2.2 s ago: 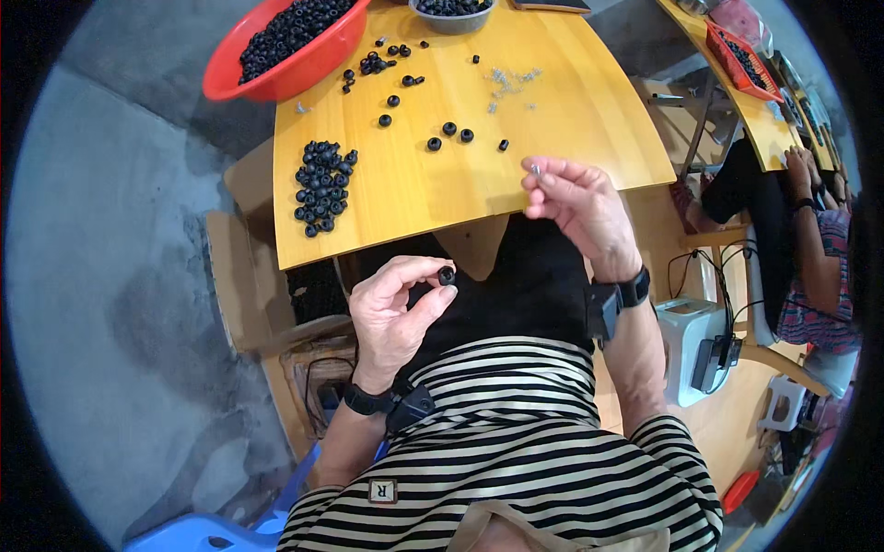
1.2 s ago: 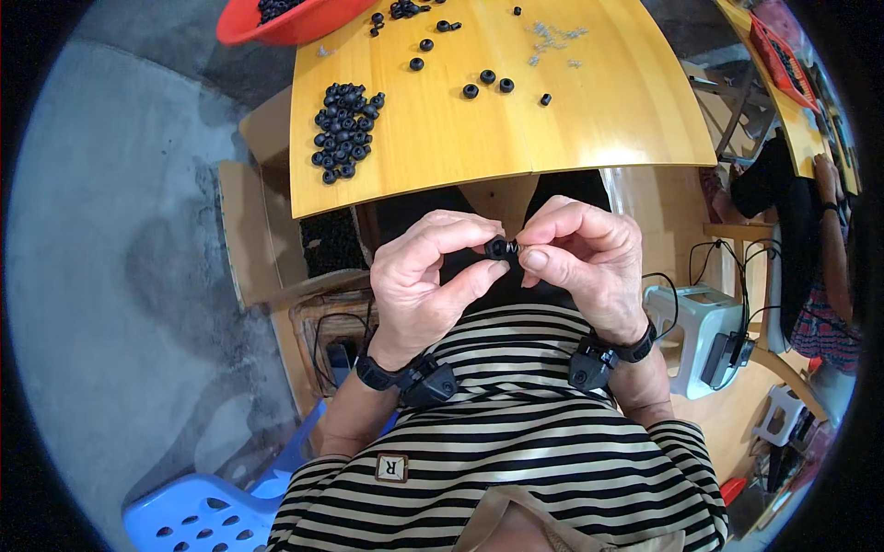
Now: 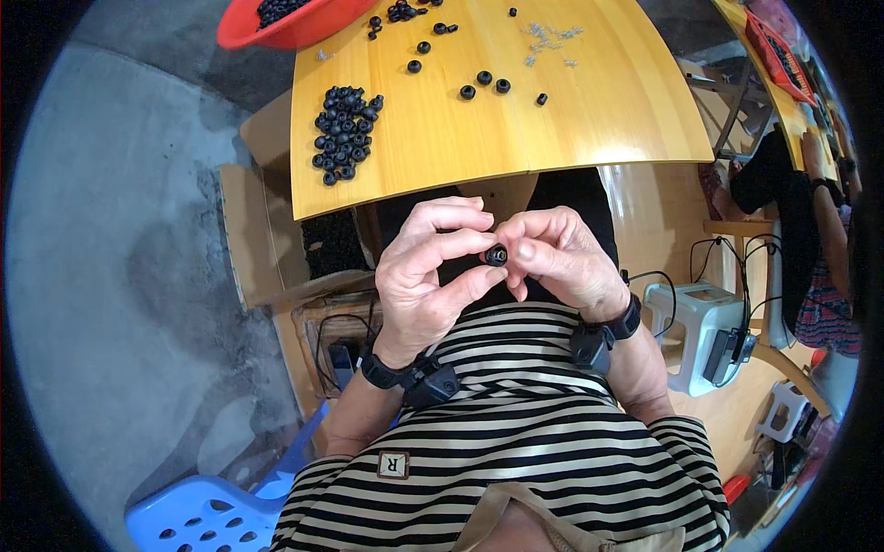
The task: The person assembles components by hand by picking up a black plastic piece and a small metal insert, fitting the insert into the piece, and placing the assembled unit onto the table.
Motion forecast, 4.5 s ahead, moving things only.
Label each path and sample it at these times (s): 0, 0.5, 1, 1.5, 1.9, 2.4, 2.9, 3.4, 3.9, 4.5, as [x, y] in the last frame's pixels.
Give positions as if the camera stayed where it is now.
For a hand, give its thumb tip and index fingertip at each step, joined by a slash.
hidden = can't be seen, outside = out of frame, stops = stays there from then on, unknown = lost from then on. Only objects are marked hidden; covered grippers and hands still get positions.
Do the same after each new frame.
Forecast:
round black plastic piece: [496, 255] [496, 242] [483, 235] [486, 236] [490, 246] [500, 258] [498, 259] [499, 259] [498, 254] [491, 241]
small metal spring: [500, 255] [495, 248] [490, 240] [486, 234] [492, 244] [501, 258] [499, 259] [500, 259] [499, 254] [492, 241]
small black plastic plunger: [541, 99] [541, 99] [541, 99] [539, 99] [525, 186] [514, 217] [512, 222] [513, 223] [515, 219] [510, 239]
left hand: [500, 269]/[494, 242] [499, 259]/[495, 226] [488, 251]/[485, 220] [487, 255]/[482, 223] [491, 262]/[488, 227] [501, 275]/[504, 239] [499, 276]/[499, 237] [501, 275]/[499, 241] [501, 271]/[499, 237] [491, 262]/[488, 228]
right hand: [521, 236]/[497, 254] [505, 232]/[499, 247] [493, 221]/[495, 238] [548, 103]/[543, 93] [542, 177]/[528, 173] [521, 208]/[507, 202] [524, 220]/[515, 211] [521, 229]/[513, 208] [520, 228]/[513, 209] [514, 248]/[508, 227]

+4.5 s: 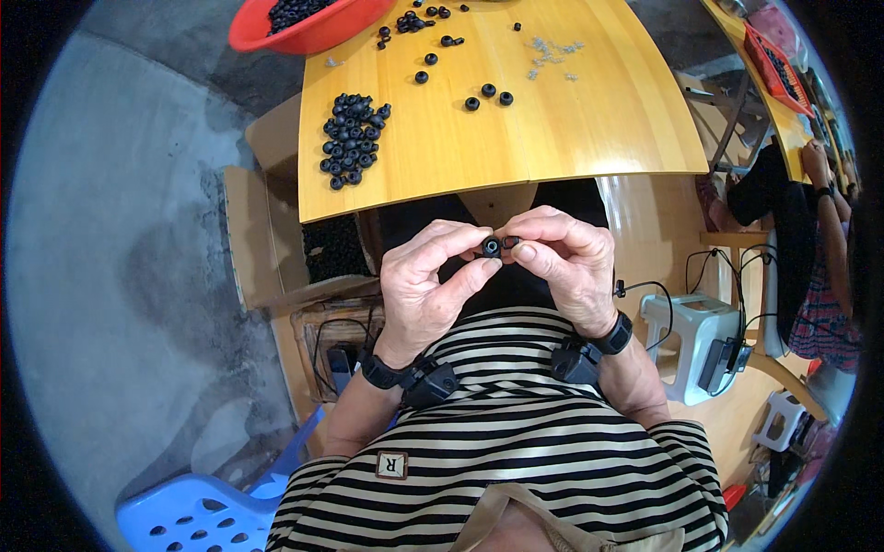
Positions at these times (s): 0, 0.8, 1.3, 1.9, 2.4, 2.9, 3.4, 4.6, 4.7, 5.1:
round black plastic piece: [492, 247] [492, 248] [492, 250] [492, 252] [497, 255] [519, 275] hidden hidden hidden hidden
left hand: [491, 267]/[490, 234] [492, 265]/[491, 235] [494, 262]/[490, 233] [493, 265]/[489, 233] [493, 266]/[499, 242] [514, 286]/[520, 256] [515, 288]/[516, 268] [513, 307]/[513, 285] [511, 307]/[512, 284] [507, 294]/[511, 269]
right hand: [514, 254]/[509, 234] [509, 255]/[506, 235] [506, 258]/[504, 237] [507, 262]/[505, 243] [510, 257]/[511, 246] [525, 277]/[507, 276] [510, 282]/[518, 289] [502, 296]/[486, 289] [495, 294]/[482, 287] [488, 282]/[490, 286]

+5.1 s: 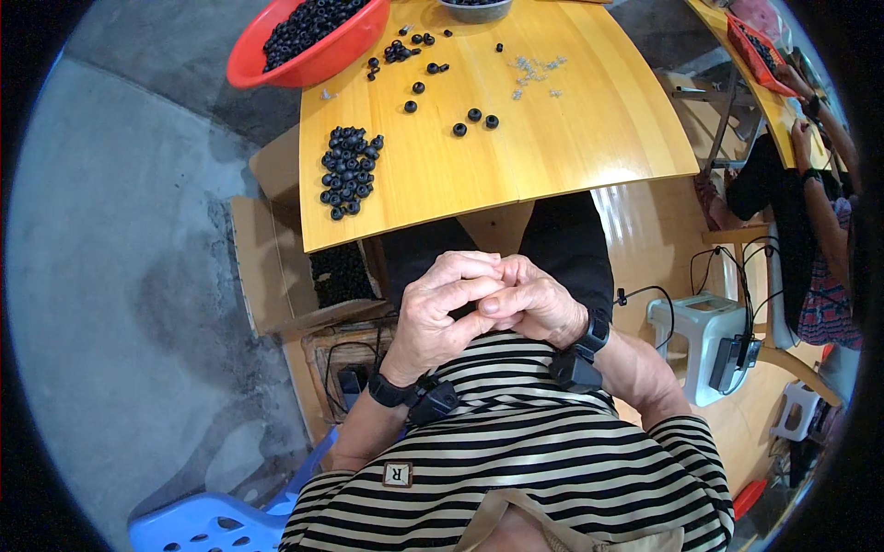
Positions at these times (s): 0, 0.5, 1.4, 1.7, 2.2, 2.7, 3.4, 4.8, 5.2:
round black plastic piece: hidden [415, 239] [335, 214] stops
round black plastic piece: [490, 121] [490, 121] [490, 121] [499, 123] [478, 236] [468, 238] [430, 233] [458, 244] [454, 245]
left hand: [502, 311]/[503, 287] [419, 251]/[411, 229] [382, 209]/[363, 194] [407, 217]/[391, 200] [474, 254]/[467, 215] [466, 254]/[457, 215] [437, 244]/[429, 220] [461, 257]/[456, 232] [458, 258]/[456, 235]
right hand: [481, 300]/[484, 304] [466, 274]/[468, 290] [497, 129]/[503, 114] [492, 129]/[502, 118] [492, 245]/[478, 221] [482, 245]/[470, 222] [492, 89]/[487, 71] [563, 96]/[561, 88] [554, 81]/[556, 81]

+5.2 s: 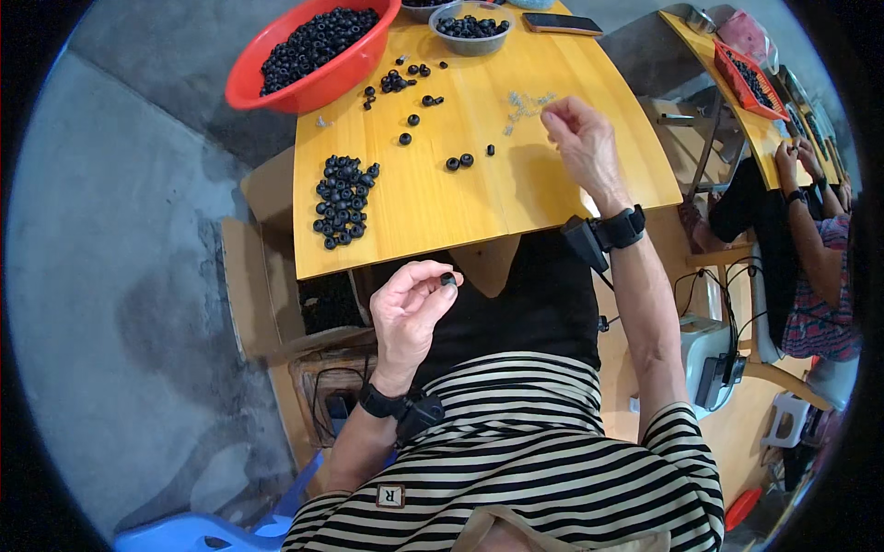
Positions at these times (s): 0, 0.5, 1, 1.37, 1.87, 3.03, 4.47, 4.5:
round black plastic piece: [447, 279] [451, 280] [459, 282] [457, 280] [470, 282] hidden [464, 288] [465, 287]
small black plastic plunger: [490, 149] [490, 149] [490, 149] [490, 149] [490, 149] [490, 149] [502, 138] [504, 137]
small metal spring: [537, 135] [537, 135] [527, 137] [487, 233] [535, 249] hidden [465, 290] [466, 290]
left hand: [450, 290]/[447, 268] [454, 291]/[451, 269] [459, 293]/[456, 267] [462, 294]/[456, 264] [471, 297]/[467, 268] [481, 303]/[476, 280] [468, 301]/[461, 278] [468, 301]/[461, 278]
right hand: [544, 117]/[546, 116] [561, 134]/[561, 132] [532, 140]/[531, 134] [491, 232]/[491, 227] [535, 246]/[531, 246] [481, 289]/[488, 285] [501, 161]/[499, 160] [500, 160]/[499, 158]

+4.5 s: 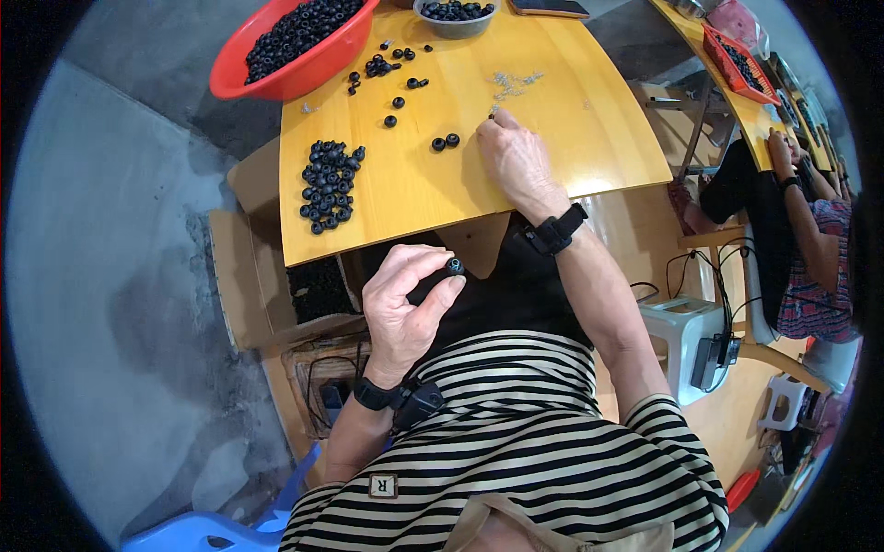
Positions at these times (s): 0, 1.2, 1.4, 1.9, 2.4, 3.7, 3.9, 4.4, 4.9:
round black plastic piece: [454, 266] [477, 285] [476, 288] [474, 290] [466, 277] [464, 274] [465, 274] [468, 277] [477, 290]
small black plastic plunger: [492, 116] [494, 236] [488, 251] [484, 252] [487, 269] [472, 274] [473, 274] hidden hidden
small metal spring: [454, 265] [478, 282] [478, 285] [475, 288] [469, 276] hidden hidden hidden hidden
left hand: [458, 280]/[451, 257] [477, 298]/[474, 267] [478, 303]/[476, 270] [477, 305]/[473, 273] [469, 296]/[464, 264] [464, 286]/[460, 258] [465, 286]/[462, 259] [457, 288]/[463, 262] [470, 303]/[477, 278]
right hand: [488, 139]/[487, 137] [512, 227]/[490, 223] [505, 245]/[482, 234] [497, 255]/[484, 239] [494, 274]/[488, 257] [482, 282]/[483, 265] [482, 283]/[483, 266] [478, 286]/[482, 275] [480, 297]/[468, 289]

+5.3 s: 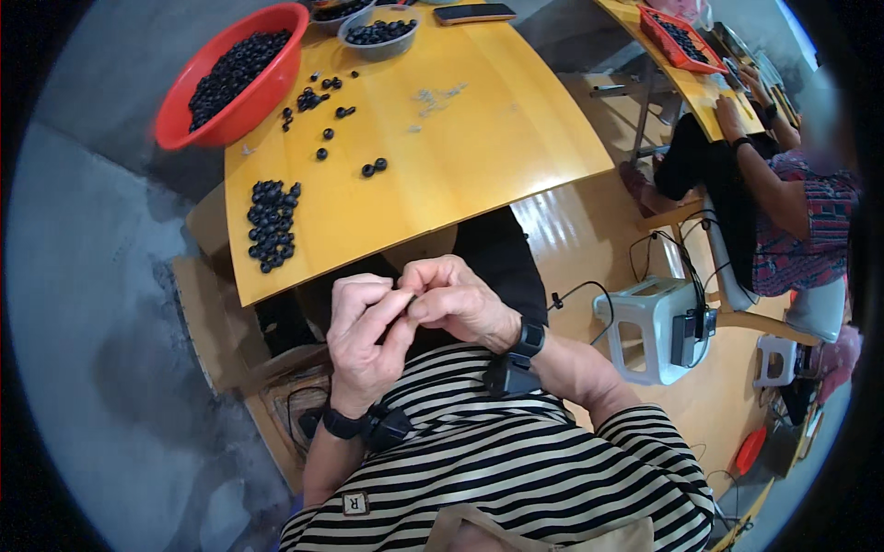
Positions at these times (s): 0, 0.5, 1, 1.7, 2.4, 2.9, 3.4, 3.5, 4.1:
round black plastic piece: [410, 302] hidden hidden [251, 276] [255, 269] stops
round black plastic piece: [380, 164] [380, 164] [380, 164] [380, 164] [380, 164] [397, 169] [376, 277] [379, 279] [387, 282]
left hand: [414, 314]/[412, 291] [426, 328]/[424, 311] [416, 321]/[410, 301] [260, 275]/[247, 269] [252, 285]/[238, 272] [341, 279]/[334, 262] [369, 277]/[372, 252] [371, 281]/[373, 255] [392, 293]/[384, 267]
right hand: [415, 312]/[412, 307] [411, 329]/[413, 325] [401, 317]/[413, 322] [404, 283]/[404, 302] [410, 197]/[410, 187] [394, 177]/[399, 167] [392, 297]/[380, 272] [395, 298]/[383, 276] [393, 278]/[394, 280]

